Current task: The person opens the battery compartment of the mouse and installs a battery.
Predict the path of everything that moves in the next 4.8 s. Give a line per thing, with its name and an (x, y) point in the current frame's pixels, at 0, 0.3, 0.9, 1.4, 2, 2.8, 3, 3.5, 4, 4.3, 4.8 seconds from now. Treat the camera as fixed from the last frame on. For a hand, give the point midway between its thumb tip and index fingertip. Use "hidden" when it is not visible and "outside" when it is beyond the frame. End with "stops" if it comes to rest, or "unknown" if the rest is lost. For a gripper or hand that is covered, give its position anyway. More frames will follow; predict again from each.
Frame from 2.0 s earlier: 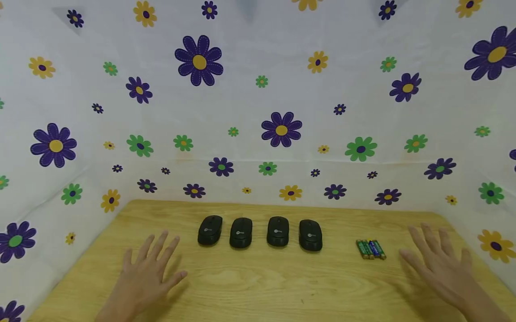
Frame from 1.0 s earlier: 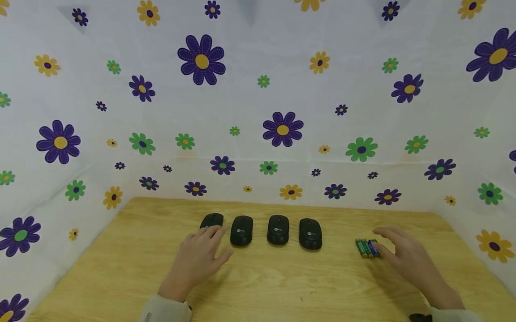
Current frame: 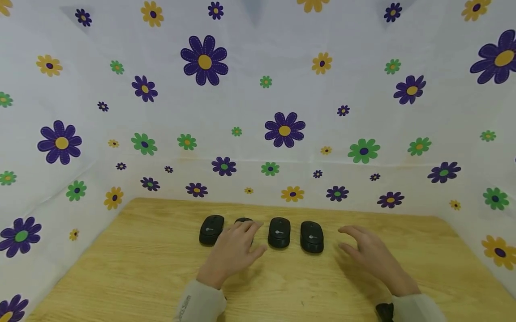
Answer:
left hand: (265, 232) (279, 235) (294, 232) (304, 234) (307, 238) (307, 235) (307, 235) (309, 236) (309, 230) (306, 229) (305, 227)
right hand: (337, 234) (333, 236) (325, 238) (322, 235) (319, 237) (317, 236) (318, 236) (316, 238) (315, 231) (314, 228) (315, 225)

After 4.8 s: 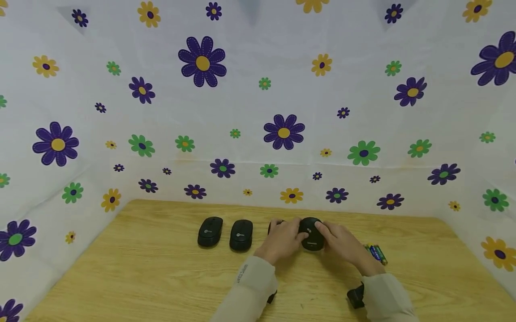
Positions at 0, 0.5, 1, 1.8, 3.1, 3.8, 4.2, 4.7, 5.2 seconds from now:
black wireless mouse: (312, 233) (312, 234) (309, 236) (312, 246) (303, 270) (304, 270) stops
left hand: (304, 229) (305, 225) (304, 225) (308, 235) (300, 255) (302, 253) (302, 255) stops
right hand: (314, 227) (313, 224) (311, 225) (314, 232) (305, 254) stops

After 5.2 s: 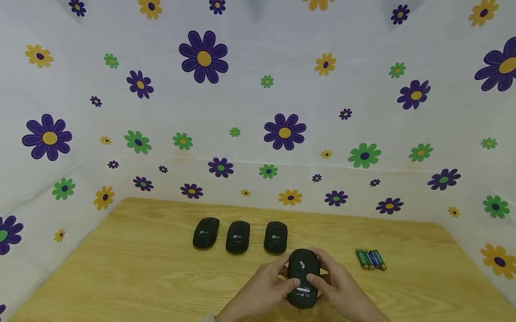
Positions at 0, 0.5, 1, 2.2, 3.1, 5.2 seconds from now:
black battery cover: hidden (308, 255) (310, 249) (325, 240) hidden (328, 237)
right hand: (305, 259) (305, 257) (315, 248) (327, 236) unknown

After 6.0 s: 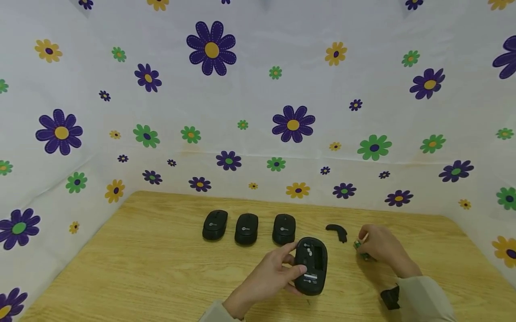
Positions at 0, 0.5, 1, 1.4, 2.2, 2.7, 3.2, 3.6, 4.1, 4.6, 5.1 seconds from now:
green AA battery: (360, 248) (360, 245) (354, 244) (348, 244) (333, 250) (325, 250) (321, 250) (317, 252) stops
right hand: (356, 243) (357, 240) (349, 236) (344, 237) (326, 240) (320, 239) (317, 240) (314, 242) (313, 235) stops

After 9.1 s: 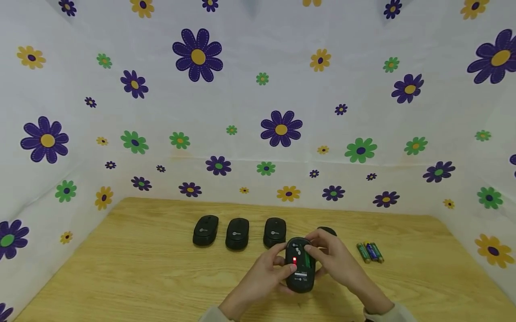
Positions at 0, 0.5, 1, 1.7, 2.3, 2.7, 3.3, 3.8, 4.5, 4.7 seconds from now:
black wireless mouse: (300, 265) (300, 258) (302, 249) (304, 247) (307, 240) (313, 237) (320, 235) stops
green AA battery: (307, 257) (306, 248) (309, 242) (308, 240) (312, 234) (318, 230) (324, 228) (323, 228) hidden hidden
left hand: (295, 251) (295, 245) (293, 241) (296, 243) (300, 238) (306, 234) (304, 233) (284, 229) (263, 223) (262, 222)
right hand: (304, 242) (306, 244) (310, 241) (312, 243) (316, 235) (323, 233) (332, 231) (338, 228) (322, 223) (312, 224)

